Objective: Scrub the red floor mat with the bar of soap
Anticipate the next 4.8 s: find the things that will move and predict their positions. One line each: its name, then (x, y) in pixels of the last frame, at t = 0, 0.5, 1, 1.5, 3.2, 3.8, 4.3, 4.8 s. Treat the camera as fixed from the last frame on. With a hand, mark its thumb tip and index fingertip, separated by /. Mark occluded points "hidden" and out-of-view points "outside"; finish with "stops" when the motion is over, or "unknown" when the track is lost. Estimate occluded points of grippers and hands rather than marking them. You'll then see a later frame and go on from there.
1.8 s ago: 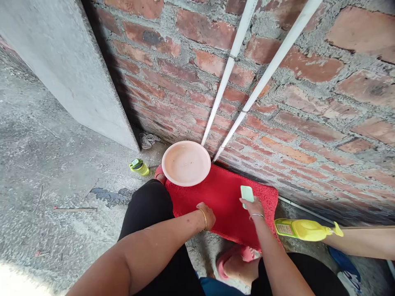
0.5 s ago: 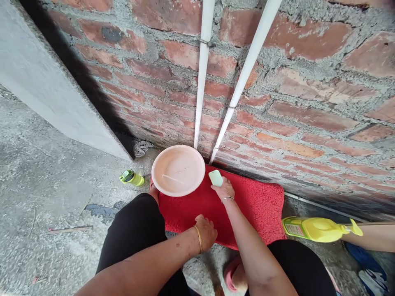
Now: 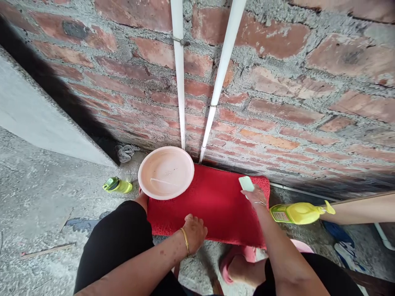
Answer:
pale green bar of soap: (246, 184) (227, 195) (223, 196) (241, 219) (267, 247) (265, 240) (263, 233) (210, 213)
left hand: (199, 238)/(200, 233) (198, 238)/(199, 233) (197, 236)/(200, 230) (187, 232)/(190, 222) (198, 232)/(201, 223) (185, 228)/(190, 221) (192, 231)/(196, 223) (201, 240)/(203, 237)
right hand: (243, 191)/(251, 186) (223, 201)/(229, 198) (221, 206)/(228, 196) (235, 226)/(240, 222) (261, 257)/(270, 252) (185, 225)/(188, 211) (260, 239)/(264, 240) (205, 222)/(207, 213)

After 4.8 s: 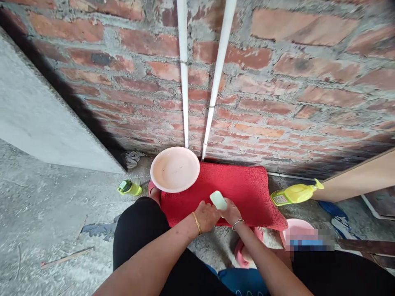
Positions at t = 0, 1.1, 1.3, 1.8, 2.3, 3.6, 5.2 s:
pale green bar of soap: (218, 201) (257, 202) (226, 190) (241, 183) (233, 178) (206, 175) hidden
left hand: (215, 218)/(216, 217) (210, 217)/(211, 217) (209, 216)/(210, 215) (208, 213)/(208, 213) (208, 217)/(209, 216) (210, 218)/(210, 218) (205, 218)/(207, 213)
right hand: (215, 209)/(216, 201) (252, 205)/(255, 205) (224, 198)/(228, 191) (240, 191)/(246, 184) (230, 185)/(236, 181) (205, 182)/(209, 172) unknown

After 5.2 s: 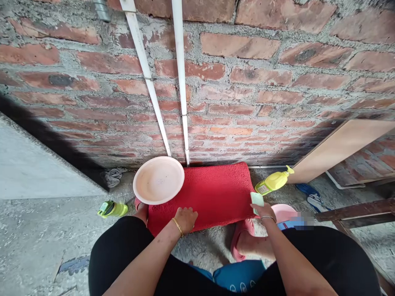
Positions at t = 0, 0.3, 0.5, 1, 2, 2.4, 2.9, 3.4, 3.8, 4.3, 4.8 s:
pale green bar of soap: hidden (231, 203) (202, 220) (248, 208) (237, 204) (201, 223) (206, 210) (181, 205) (182, 201) (189, 192) (193, 183)
left hand: (193, 223)/(195, 218) (193, 217)/(194, 209) (191, 218)/(192, 212) (195, 215)/(197, 208) (191, 214)/(192, 207) (189, 215)/(190, 208) (193, 228)/(193, 222) (186, 220)/(188, 215) (184, 217)/(188, 215) (189, 219)/(191, 219) (190, 219)/(191, 220)

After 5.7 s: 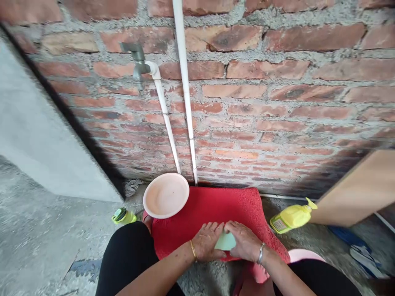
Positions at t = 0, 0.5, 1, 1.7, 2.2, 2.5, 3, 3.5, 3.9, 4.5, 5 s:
pale green bar of soap: (226, 242) (210, 206) (221, 201) (225, 191) (223, 219) (187, 219) (185, 227) (191, 214) (196, 205) (195, 191) (224, 195)
left hand: (227, 259)/(224, 225) (212, 215)/(205, 207) (226, 210)/(218, 201) (229, 196)/(221, 189) (227, 227)/(219, 217) (192, 224)/(183, 218) (188, 234)/(181, 224) (235, 264)/(232, 246) (203, 209)/(193, 202) (203, 194)/(194, 189) (230, 201)/(222, 194)
right hand: (231, 251)/(225, 236) (235, 241)/(227, 229) unknown

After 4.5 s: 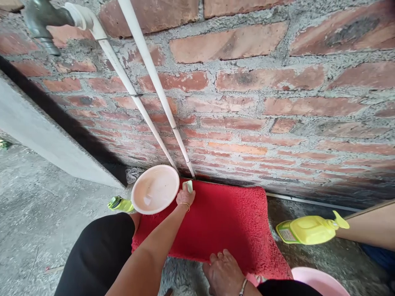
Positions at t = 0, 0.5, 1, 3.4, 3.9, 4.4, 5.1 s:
pale green bar of soap: (188, 187) (220, 194) (232, 191) (224, 250) (180, 238) (212, 241) (244, 243)
left hand: (196, 190)/(187, 184) (225, 202)/(219, 193) (240, 200)/(230, 190) (228, 270)/(217, 238) (187, 247)/(175, 231) (217, 255)/(208, 232) (250, 263)/(240, 235)
right hand: (210, 283)/(206, 269) (212, 276)/(208, 272) (214, 278)/(209, 272) (239, 252)/(235, 240) (238, 253)/(234, 241) (240, 252)/(236, 240) (257, 239)/(253, 230)

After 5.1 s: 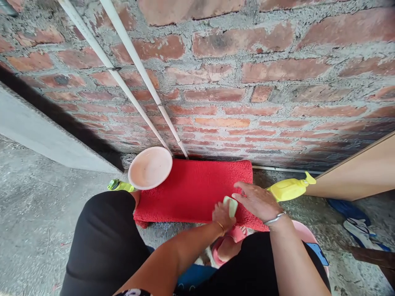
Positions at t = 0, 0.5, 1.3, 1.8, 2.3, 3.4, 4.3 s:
pale green bar of soap: (230, 206) (192, 176) (217, 197) (235, 230) (153, 196) (192, 194) (180, 164)
left hand: (235, 219)/(228, 200) (200, 180)/(190, 174) (224, 209)/(216, 193) (234, 244)/(233, 222) (162, 199)/(153, 195) (196, 202)/(191, 190) (187, 167)/(179, 163)
right hand: (236, 194)/(234, 189) (246, 183)/(245, 184) (240, 188)/(240, 187) (235, 194)/(235, 191) (220, 194)/(220, 191) (212, 200)/(211, 197) (207, 215)/(203, 215)

